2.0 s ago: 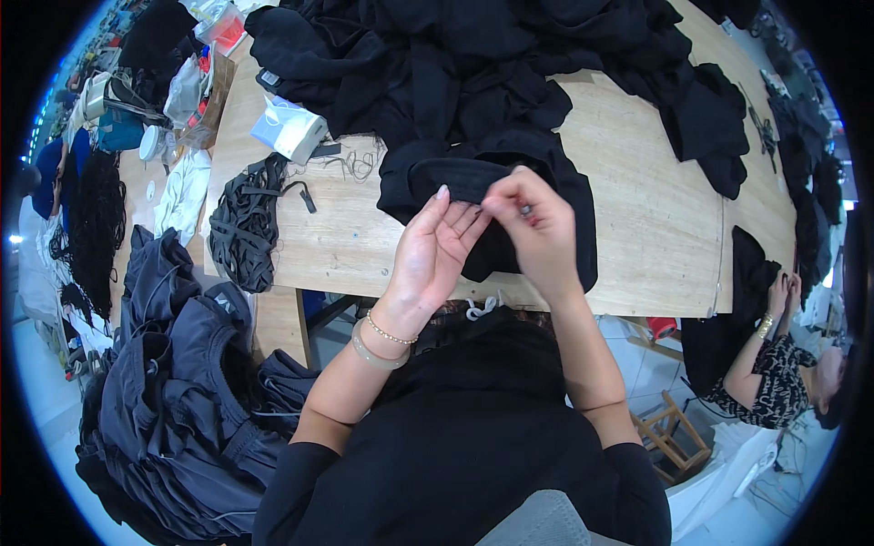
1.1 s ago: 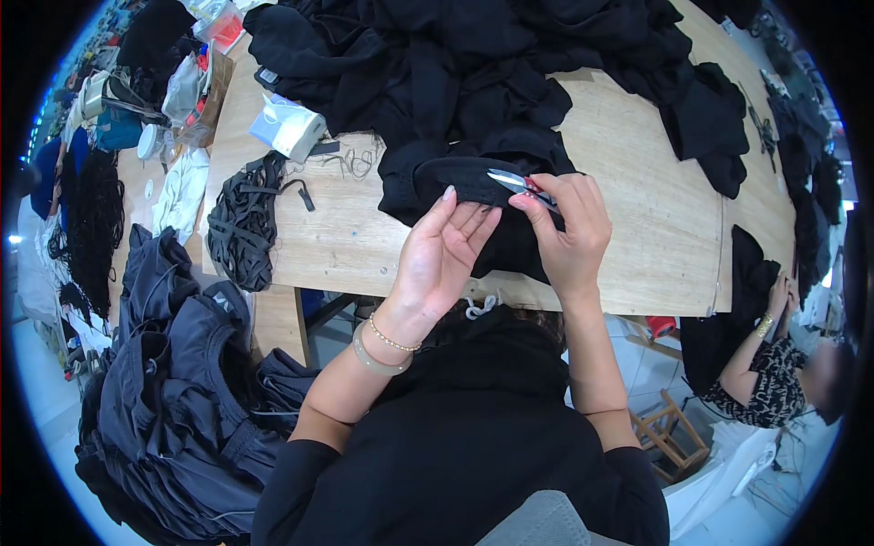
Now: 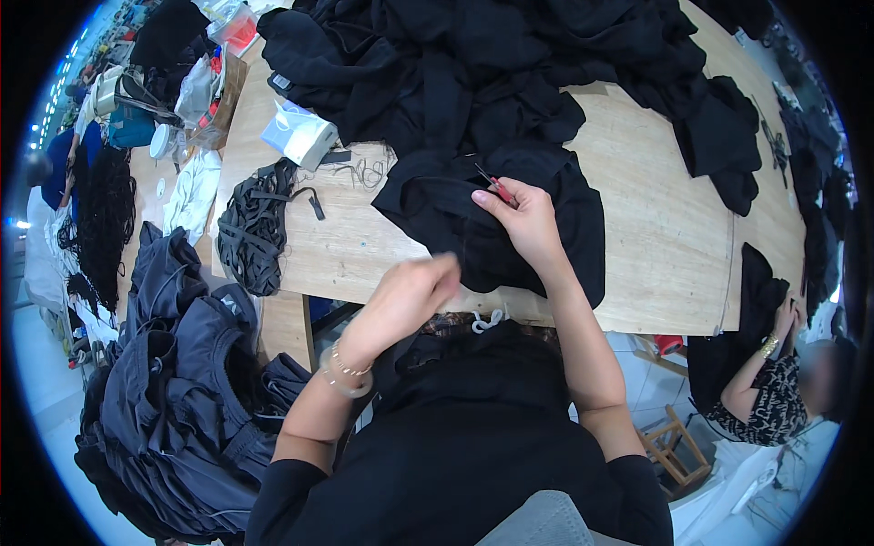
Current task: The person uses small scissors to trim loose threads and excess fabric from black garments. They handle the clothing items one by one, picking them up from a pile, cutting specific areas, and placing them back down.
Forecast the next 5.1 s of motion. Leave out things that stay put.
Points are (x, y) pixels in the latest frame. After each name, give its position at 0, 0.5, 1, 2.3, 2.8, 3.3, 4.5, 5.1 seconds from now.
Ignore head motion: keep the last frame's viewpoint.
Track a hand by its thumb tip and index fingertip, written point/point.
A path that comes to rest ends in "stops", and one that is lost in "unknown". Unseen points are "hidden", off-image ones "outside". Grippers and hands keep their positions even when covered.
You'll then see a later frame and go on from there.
small red-handled thread snips: (498, 188) (499, 192) (497, 196) (519, 214) (518, 212) (515, 217) (512, 201) (509, 216)
left hand: (451, 296)/(436, 286) (473, 229)/(458, 223) (480, 228)/(467, 216) (475, 187)/(466, 188) (479, 190)/(469, 190) (482, 192)/(473, 193) (457, 211)/(460, 207) (469, 202)/(463, 202)
right hand: (475, 194)/(489, 207) (476, 195)/(492, 210) (475, 197)/(489, 212) (505, 222)/(533, 216) (506, 222)/(533, 216) (502, 227)/(530, 221) (502, 213)/(517, 212) (501, 226)/(517, 212)

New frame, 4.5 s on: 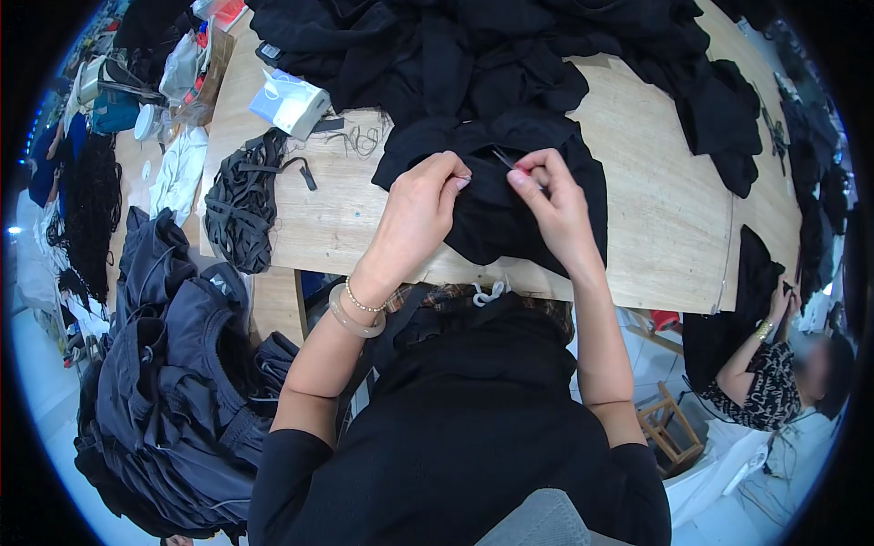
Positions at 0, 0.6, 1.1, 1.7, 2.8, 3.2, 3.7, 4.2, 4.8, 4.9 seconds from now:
small red-handled thread snips: (516, 168) (514, 183) (539, 165) (544, 189) (510, 243) (521, 222) (513, 217) (516, 220) (516, 220) (543, 194)
left hand: (459, 178)/(461, 173) (472, 167)/(465, 167) (469, 216)/(466, 189) (467, 195)/(471, 186) (475, 226)/(484, 241) (467, 232)/(476, 245) (467, 205)/(479, 204) (477, 201)/(491, 200) stops
right hand: (506, 180)/(520, 180) (505, 193)/(522, 179) (530, 171)/(538, 170) (534, 196)/(545, 184) (509, 225)/(500, 251) (521, 215)/(511, 226) (507, 212)/(497, 190) (507, 192)/(502, 182) (505, 199)/(500, 185) (509, 182)/(513, 178)

